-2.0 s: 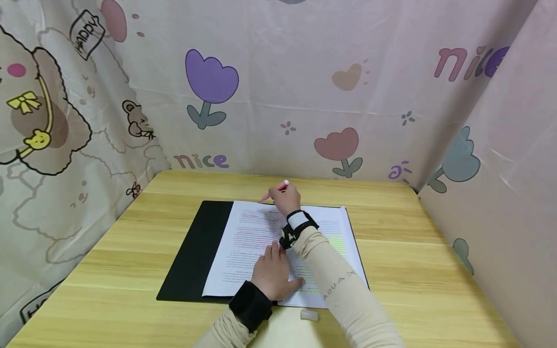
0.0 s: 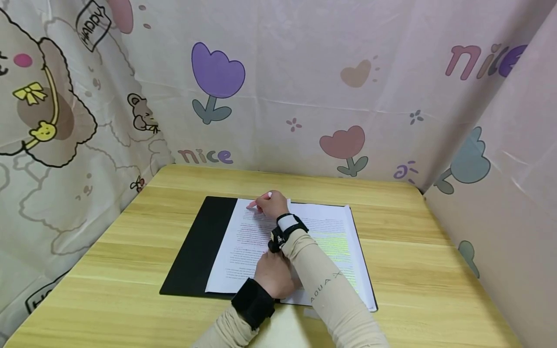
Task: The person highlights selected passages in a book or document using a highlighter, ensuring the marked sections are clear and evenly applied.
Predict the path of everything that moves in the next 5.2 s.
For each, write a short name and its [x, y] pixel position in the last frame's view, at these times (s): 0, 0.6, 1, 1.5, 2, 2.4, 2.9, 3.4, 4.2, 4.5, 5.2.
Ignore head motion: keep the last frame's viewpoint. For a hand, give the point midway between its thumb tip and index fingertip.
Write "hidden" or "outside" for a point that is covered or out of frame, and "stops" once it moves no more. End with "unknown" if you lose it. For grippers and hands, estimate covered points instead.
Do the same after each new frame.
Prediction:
pink highlighter pen: [259, 200] [257, 201] [257, 201] [257, 200] [256, 200] [260, 200] [261, 201] [264, 201] [268, 202] [271, 202] [273, 201]
right hand: [251, 204] [250, 206] [248, 206] [249, 205] [250, 206] [253, 205] [255, 205] [259, 206] [263, 205] [265, 205] [268, 207]

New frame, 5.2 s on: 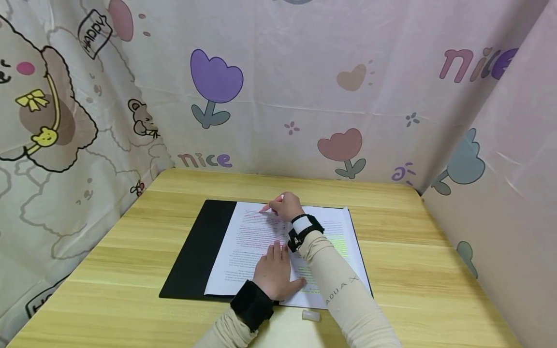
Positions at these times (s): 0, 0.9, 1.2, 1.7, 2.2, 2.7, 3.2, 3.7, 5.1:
pink highlighter pen: [272, 203] [275, 204] [276, 205] [277, 205] [278, 206] [280, 206] [284, 206] stops
right hand: [267, 209] [270, 209] [272, 209] [272, 209] [275, 211] [277, 210] [280, 210] stops

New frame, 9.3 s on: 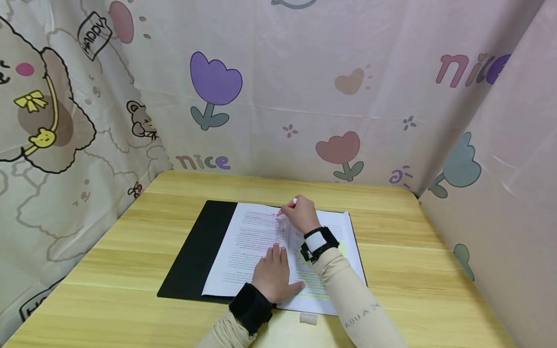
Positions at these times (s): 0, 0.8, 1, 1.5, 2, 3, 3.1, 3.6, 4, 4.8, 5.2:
pink highlighter pen: [285, 208] [295, 222] [289, 228] [284, 227] [281, 224] [299, 218] [301, 217] [295, 214] [286, 210] [270, 203] [264, 203]
left hand: [288, 269] [289, 269] [290, 268] [289, 258] [286, 244] [288, 267] [287, 267] [286, 265] [285, 264] [279, 267] [277, 268]
right hand: [280, 212] [287, 224] [287, 229] [286, 227] [282, 231] [299, 213] [300, 212] [295, 209] [285, 210] [266, 202] [261, 201]

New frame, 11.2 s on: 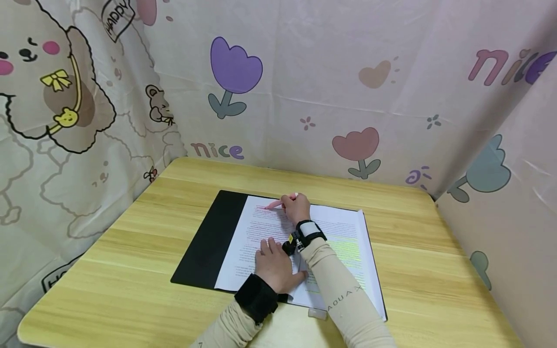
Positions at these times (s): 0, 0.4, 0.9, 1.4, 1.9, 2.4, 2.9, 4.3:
pink highlighter pen: [280, 201] [280, 202] [281, 202] [282, 202] [284, 202] [286, 203] [288, 205] [292, 206]
right hand: [278, 203] [278, 203] [279, 202] [279, 202] [283, 201] [284, 205] [285, 207] [290, 211]

